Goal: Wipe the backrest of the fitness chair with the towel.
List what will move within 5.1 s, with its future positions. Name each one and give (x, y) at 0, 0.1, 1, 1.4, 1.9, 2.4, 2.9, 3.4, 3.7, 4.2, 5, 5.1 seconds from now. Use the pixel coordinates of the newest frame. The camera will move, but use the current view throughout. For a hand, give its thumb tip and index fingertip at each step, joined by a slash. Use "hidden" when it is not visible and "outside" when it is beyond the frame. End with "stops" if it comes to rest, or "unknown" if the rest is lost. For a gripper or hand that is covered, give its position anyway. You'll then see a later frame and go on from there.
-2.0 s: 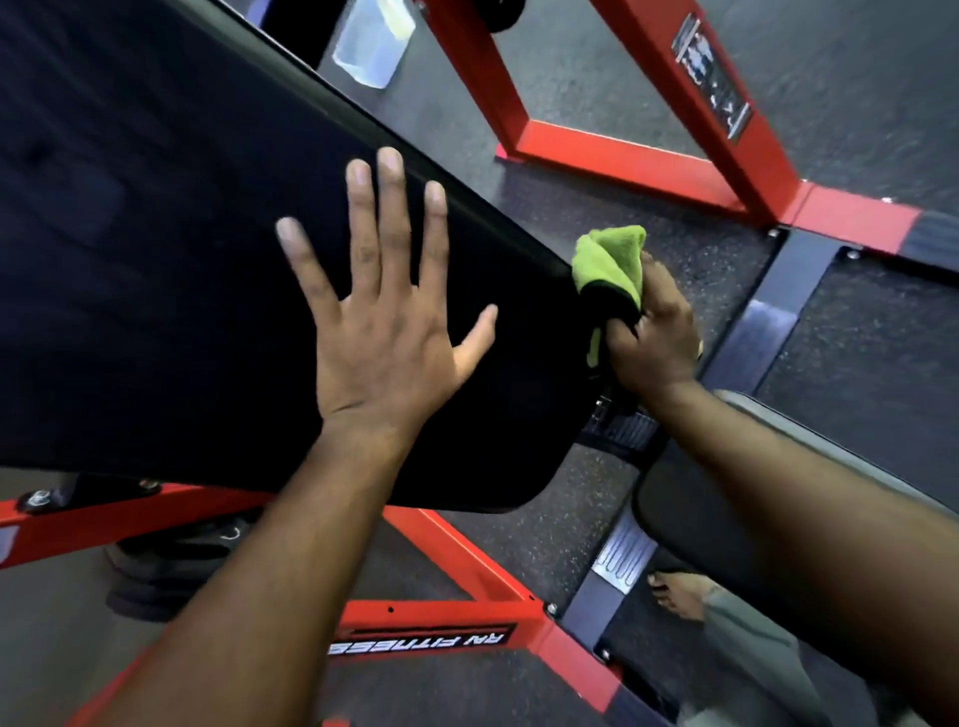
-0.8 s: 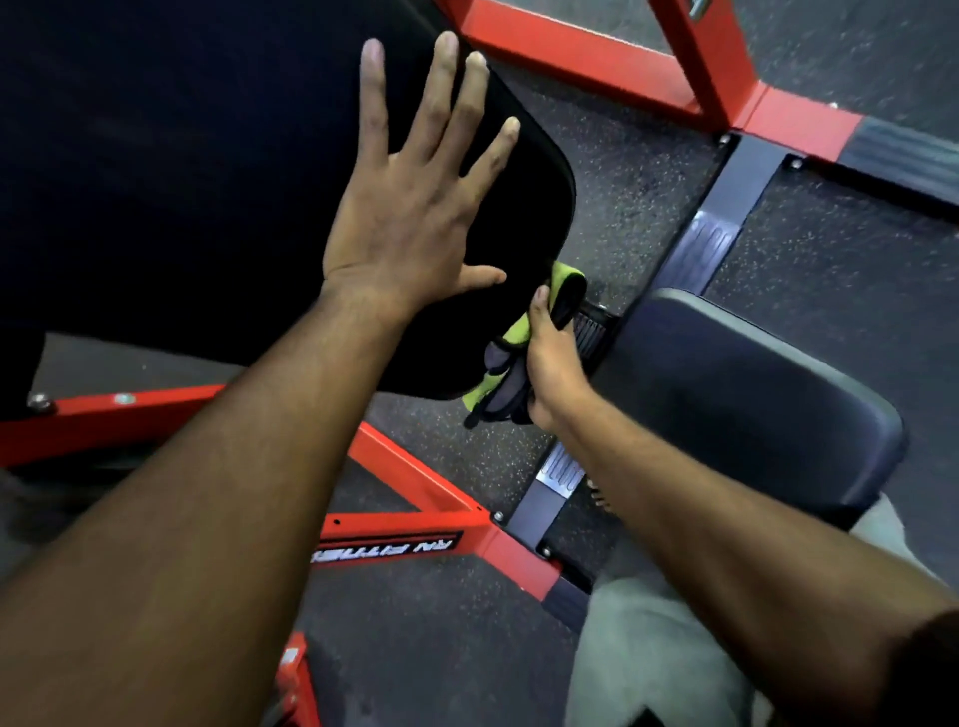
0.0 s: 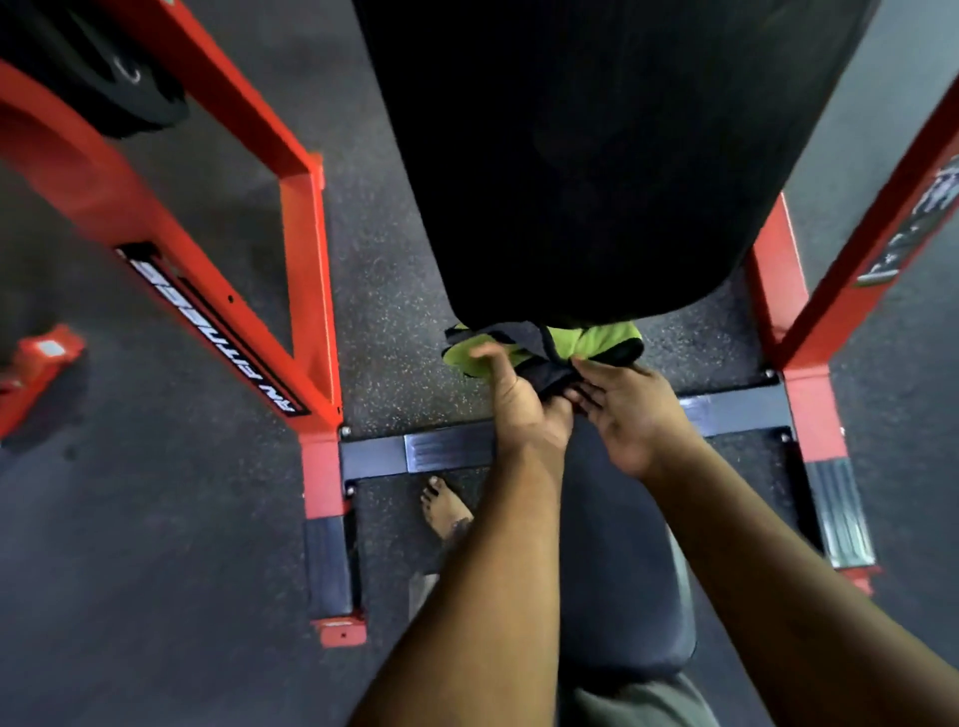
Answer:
green and gray towel: (542, 351) (522, 349) outside outside outside hidden (319, 19) hidden hidden hidden hidden hidden
left hand: (490, 318)/(540, 323) (466, 303)/(499, 314) outside outside outside unknown
right hand: (569, 366)/(566, 355) (551, 365)/(544, 353) outside outside unknown

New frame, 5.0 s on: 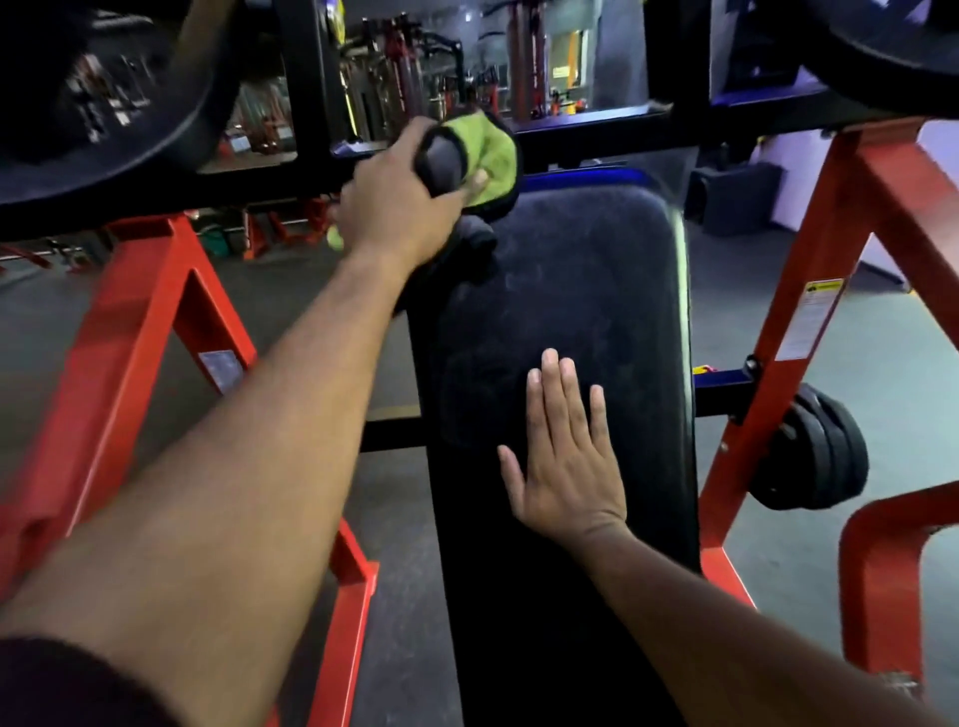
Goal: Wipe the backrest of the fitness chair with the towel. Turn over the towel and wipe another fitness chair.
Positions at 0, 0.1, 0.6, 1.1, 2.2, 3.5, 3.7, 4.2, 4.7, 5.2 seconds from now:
green and gray towel: (462, 180) (488, 176) (518, 273) (553, 519) hidden hidden hidden hidden outside outside
left hand: (489, 179)/(436, 131) (519, 177)/(478, 115) (551, 312)/(566, 262) (620, 551)/(587, 505) unknown
right hand: (508, 440)/(543, 368) (507, 441)/(544, 368) (507, 440)/(557, 376) (555, 630)/(571, 553) unknown

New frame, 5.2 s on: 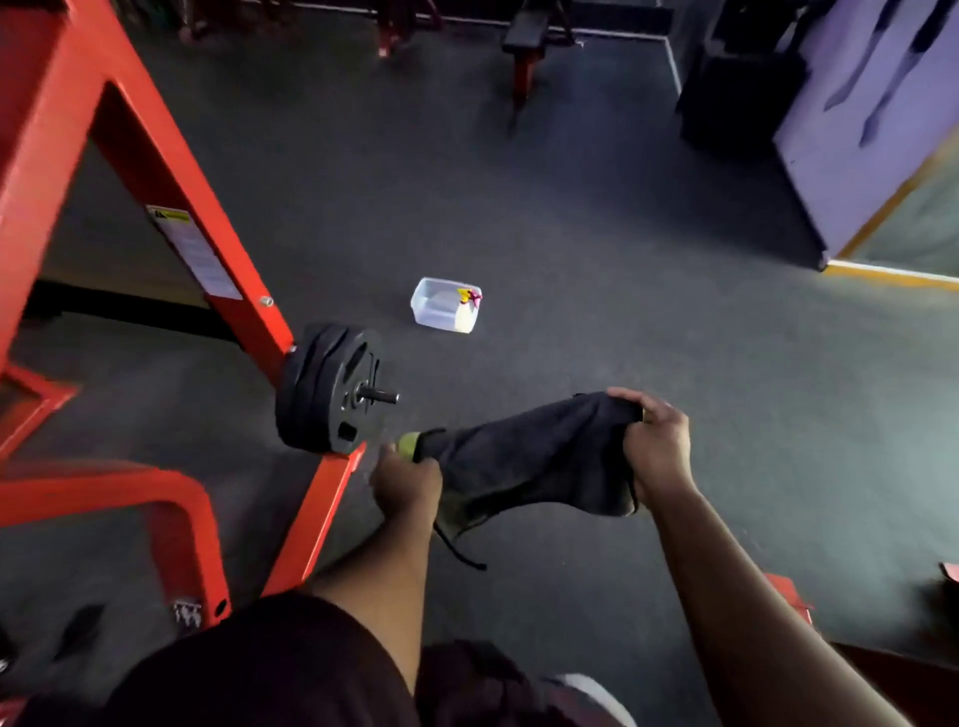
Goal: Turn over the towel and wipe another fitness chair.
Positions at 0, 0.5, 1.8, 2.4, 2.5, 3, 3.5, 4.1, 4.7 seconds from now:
green and gray towel: (524, 460) (569, 271) (537, 14) outside outside outside outside outside outside
left hand: (417, 460)/(408, 444) (472, 268)/(477, 250) (534, 8)/(530, 8) outside outside outside outside outside outside
right hand: (642, 432)/(613, 391) (658, 245)/(650, 237) (549, 10)/(549, 7) outside outside outside outside outside outside

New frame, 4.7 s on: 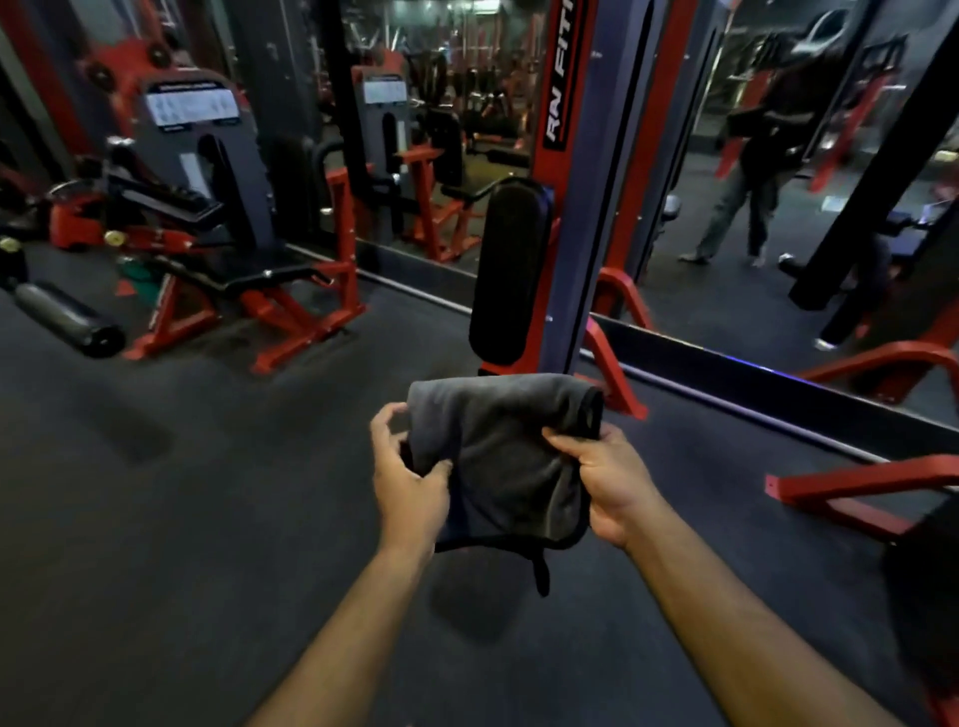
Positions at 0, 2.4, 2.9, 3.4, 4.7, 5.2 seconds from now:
green and gray towel: (502, 459) hidden hidden (503, 297) (507, 315) (491, 324)

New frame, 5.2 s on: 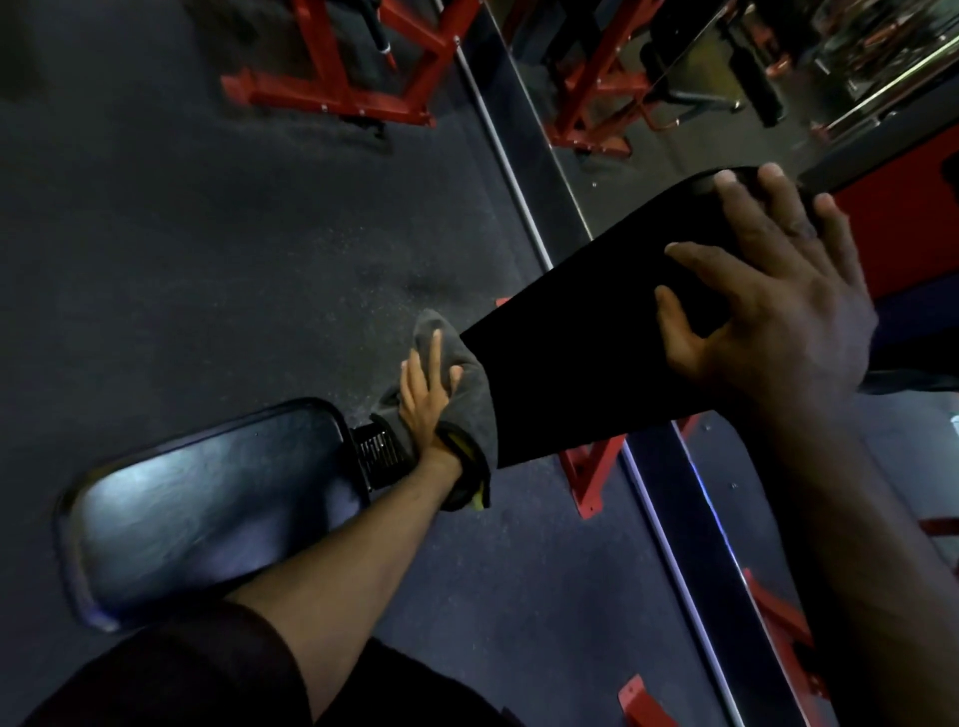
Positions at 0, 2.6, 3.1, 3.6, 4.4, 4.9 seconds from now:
green and gray towel: (450, 408) hidden hidden (605, 398) (723, 330) (739, 321)

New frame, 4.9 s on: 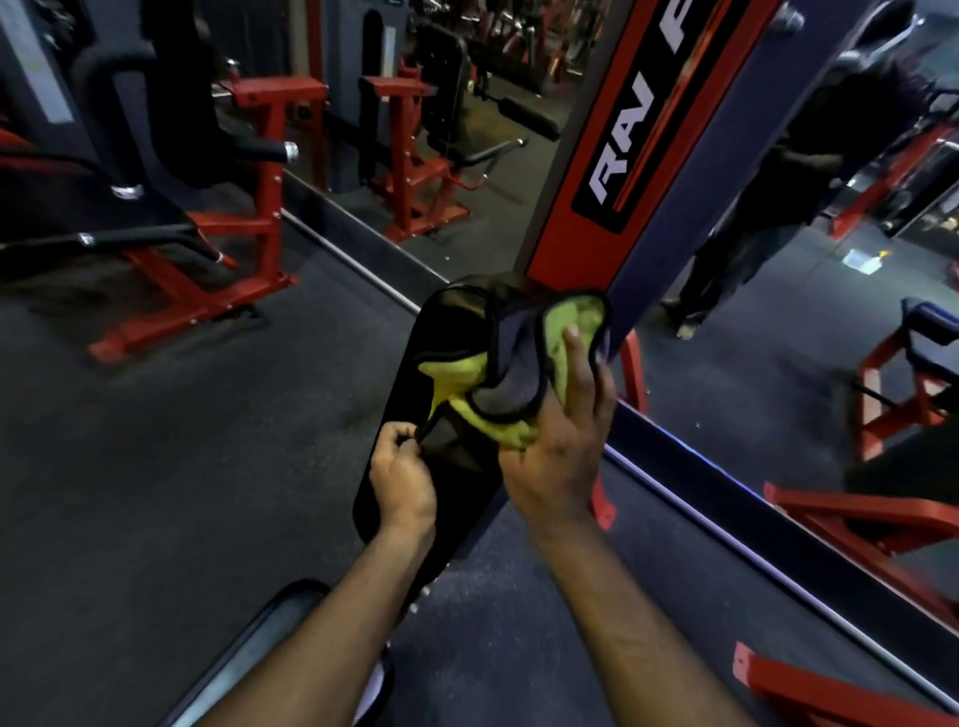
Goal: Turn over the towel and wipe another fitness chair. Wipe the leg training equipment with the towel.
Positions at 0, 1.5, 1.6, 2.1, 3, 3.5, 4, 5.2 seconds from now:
green and gray towel: (512, 372) hidden hidden hidden outside outside outside (158, 2)

